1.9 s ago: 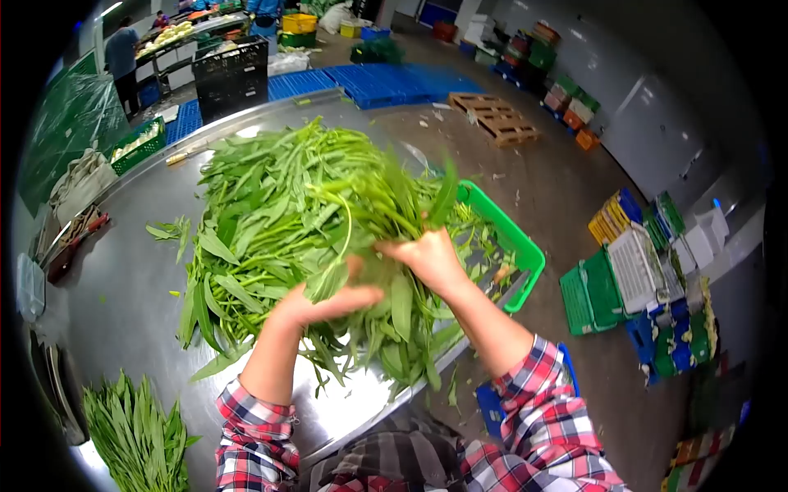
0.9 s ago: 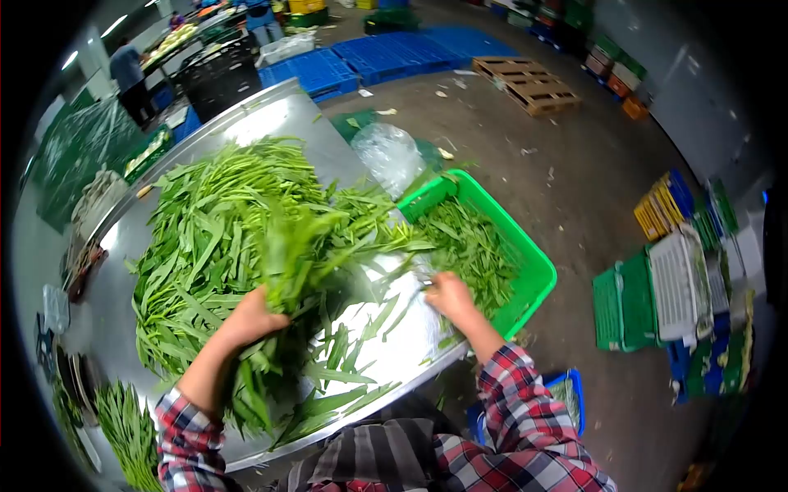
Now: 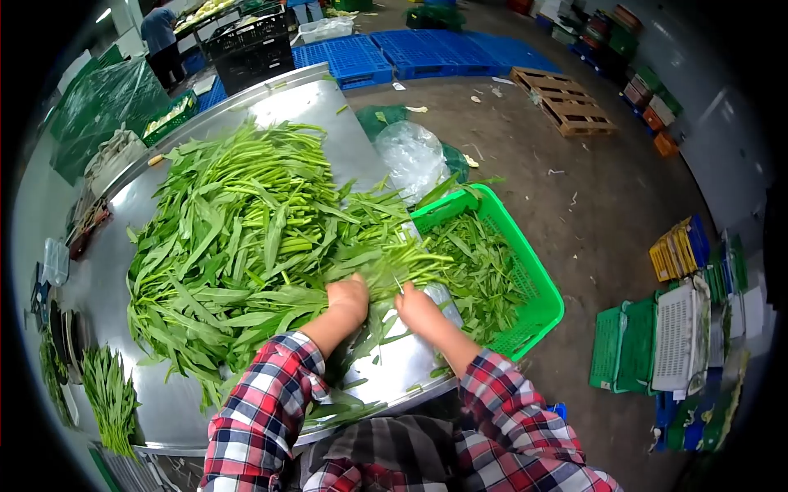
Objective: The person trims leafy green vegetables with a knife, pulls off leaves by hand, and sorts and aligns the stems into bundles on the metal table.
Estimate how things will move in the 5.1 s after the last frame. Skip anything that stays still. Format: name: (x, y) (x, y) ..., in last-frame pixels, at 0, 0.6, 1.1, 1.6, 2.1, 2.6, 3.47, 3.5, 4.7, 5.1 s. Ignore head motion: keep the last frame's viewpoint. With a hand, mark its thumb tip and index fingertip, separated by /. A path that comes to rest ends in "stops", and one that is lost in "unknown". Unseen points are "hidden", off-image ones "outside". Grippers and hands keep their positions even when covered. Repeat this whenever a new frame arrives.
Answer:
bunch of water spinach: (357, 295) (323, 345) (226, 337) (233, 336) (229, 361) (229, 362) (207, 375) (208, 375) (205, 390) (199, 403)
curved knife with wooden handle: (401, 290) (399, 329) (389, 354) (382, 372) stops
handful of loose green leaves: hidden hidden hidden hidden hidden hidden hidden hidden (222, 331) (297, 347)
left hand: (356, 294)/(352, 286) (322, 373)/(341, 347) (246, 370)/(227, 307) (270, 407)/(216, 339) (208, 383)/(200, 339) (200, 407)/(178, 359) (182, 389)/(202, 375) (183, 388)/(201, 372) (201, 424)/(182, 384) (202, 435)/(201, 409)
right hand: (398, 298)/(408, 296) (397, 330)/(404, 316) (228, 389)/(225, 333) (238, 353)/(231, 335) (337, 340)/(345, 309) (297, 348)/(273, 310) (262, 365)/(250, 347) (262, 368)/(250, 350) (235, 359)/(236, 341) (278, 373)/(275, 354)

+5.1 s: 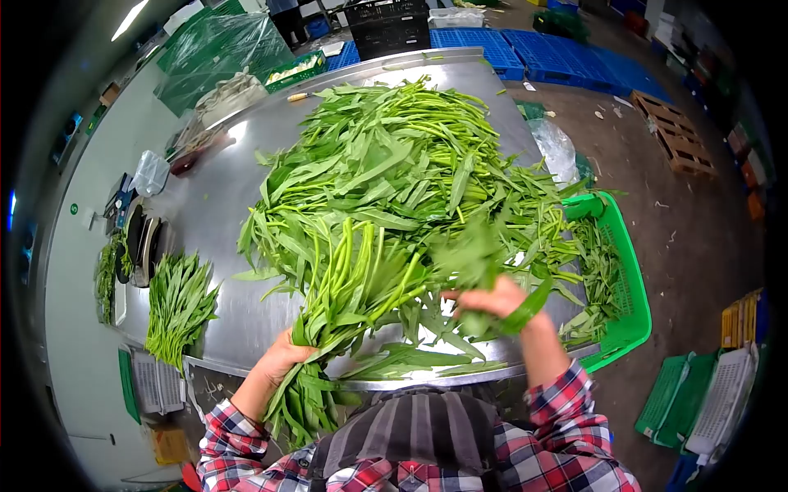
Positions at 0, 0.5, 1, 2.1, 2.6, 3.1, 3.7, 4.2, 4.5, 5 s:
bunch of water spinach: (332, 317) (331, 327) (345, 337) (372, 379) (381, 374) (368, 385) (348, 357) (342, 340) (336, 339) (322, 330)
handful of loose green leaves: (483, 273) (543, 223) (489, 242) hidden hidden hidden hidden hidden hidden hidden
left hand: (322, 352)/(329, 325) (303, 363)/(322, 346) (315, 361)/(331, 351) (345, 400)/(355, 376) (342, 417)/(360, 385) (310, 408)/(340, 376) (309, 394)/(335, 355) (311, 376)/(336, 334) (312, 372)/(339, 329) (295, 363)/(320, 329)
right hand: (459, 293)/(449, 280) (516, 230)/(506, 227) (490, 249)/(475, 247) (434, 339)/(410, 308) (517, 256)/(502, 249) (444, 329)/(411, 311) (429, 281)/(420, 286) (452, 250)/(447, 256) (390, 323)/(398, 312) (438, 315)/(421, 315)

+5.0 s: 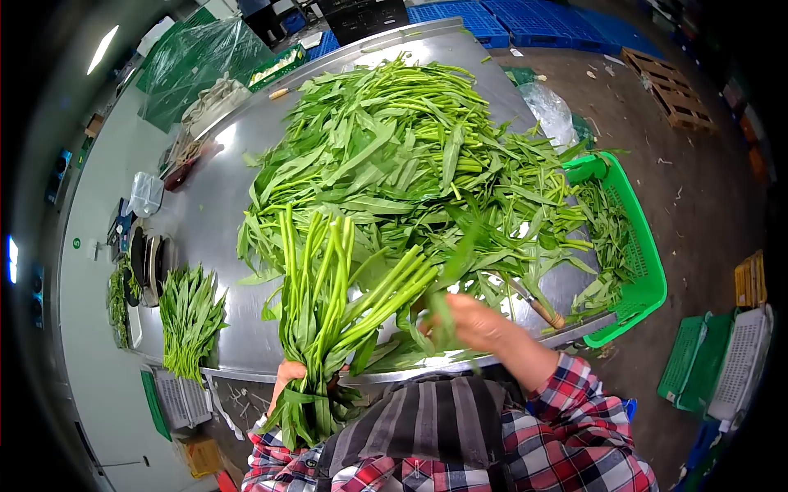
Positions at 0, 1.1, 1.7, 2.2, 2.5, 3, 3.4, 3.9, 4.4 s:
bunch of water spinach: (323, 330) (290, 352) (315, 356) (327, 355) (349, 368) (358, 354) (365, 365) (367, 371) (373, 382)
small handful of green leaves: hidden hidden (394, 327) (481, 255) (395, 334) (426, 306) (466, 263) (433, 312) (528, 250)
left hand: (300, 366)/(321, 329) (251, 357)/(257, 335) (278, 400)/(295, 339) (303, 396)/(317, 358) (335, 391)/(350, 347) (334, 393)/(345, 340) (332, 409)/(347, 355) (332, 415)/(352, 359) (330, 418)/(352, 374)
right hand: (439, 303)/(422, 303) (413, 340)/(410, 349) (383, 354)/(368, 344) (482, 239)/(470, 240) (363, 327)/(347, 307) (423, 320)/(406, 300) (457, 271)/(451, 260) (416, 345)/(403, 325) (538, 239)/(537, 224)

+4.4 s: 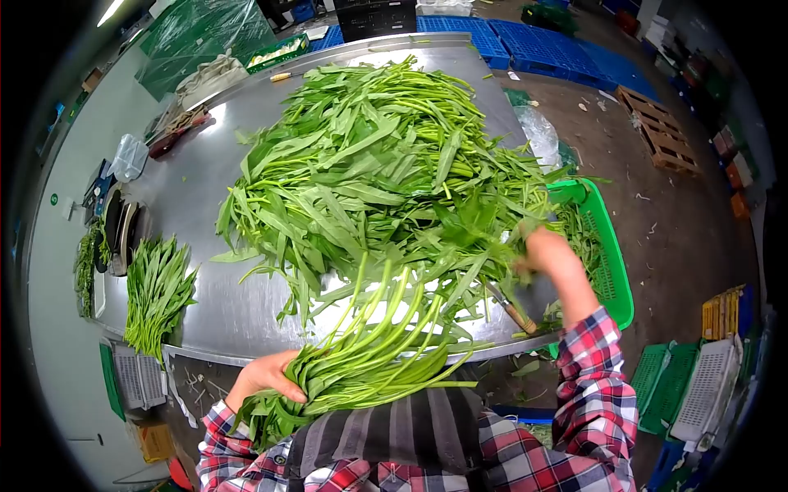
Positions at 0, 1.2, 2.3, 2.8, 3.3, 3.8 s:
bunch of water spinach: (351, 367) (205, 365) (251, 321) (249, 334) (257, 319) (245, 328)
left hand: (306, 401)/(329, 358) (186, 362)/(205, 336) (248, 384)/(263, 379) (249, 392)/(265, 382) (265, 396)/(274, 386) (248, 396)/(261, 392)
right hand: (522, 242)/(522, 230) (257, 403)/(259, 394) (269, 380)/(266, 379) (259, 411)/(266, 408) (197, 330)/(200, 321) (260, 338)/(277, 334)

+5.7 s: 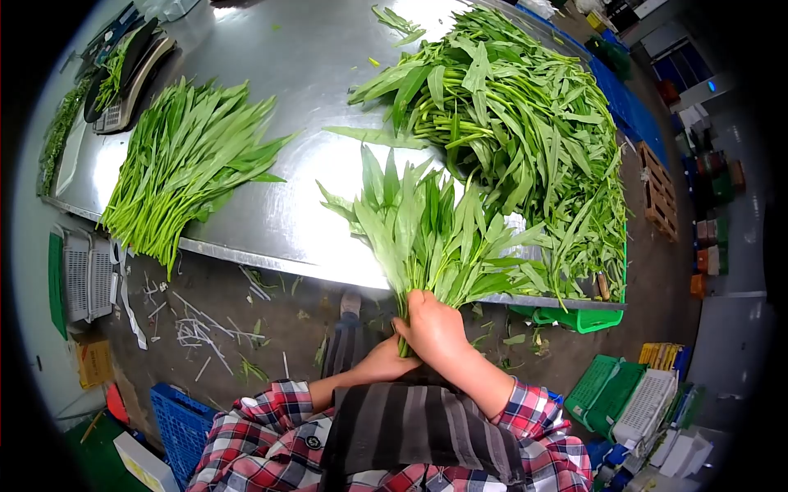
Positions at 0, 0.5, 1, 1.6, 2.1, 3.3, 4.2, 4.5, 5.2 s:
bunch of water spinach: (425, 252) (426, 250) (429, 251) (573, 274) (412, 242) (412, 258) (413, 248) (412, 249) (404, 262)
left hand: (424, 359)/(424, 343) (424, 353)/(424, 339) (430, 359)/(431, 357) (417, 343)/(405, 296) (423, 318)/(437, 319) (415, 338)/(433, 329) (431, 331)/(440, 324) (426, 357)/(435, 336) (413, 352)/(421, 356)
right hand: (400, 322)/(417, 310) (403, 319)/(418, 317) (497, 326)/(460, 322) (470, 284)/(467, 275) (430, 350)/(434, 340) (452, 298)/(448, 303) (472, 358)/(462, 356) (444, 294)/(443, 296) (431, 354)/(427, 348)

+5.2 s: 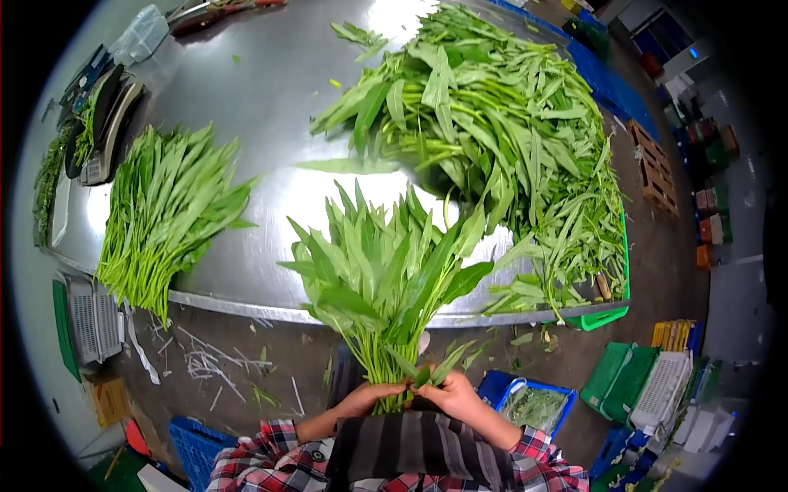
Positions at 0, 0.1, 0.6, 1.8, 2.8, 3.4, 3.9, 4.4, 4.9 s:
bunch of water spinach: (384, 295) (387, 298) (363, 292) (350, 277) (342, 291) (343, 287) (345, 284) (345, 285) (337, 290)
left hand: (400, 386)/(411, 387) (400, 385)/(411, 385) (377, 361)/(404, 354) (383, 360)/(400, 356) (373, 362)/(395, 357) (376, 367)/(387, 358) (376, 376)/(389, 355) (372, 374)/(391, 348) (356, 372)/(382, 352)
right hand: (417, 387)/(413, 382) (426, 385)/(423, 380) (435, 355)/(443, 333) (355, 347)/(352, 317) (387, 348)/(392, 341) (392, 374)/(401, 373) (401, 313)/(407, 313) (489, 256)/(498, 242) (368, 332)/(365, 321)

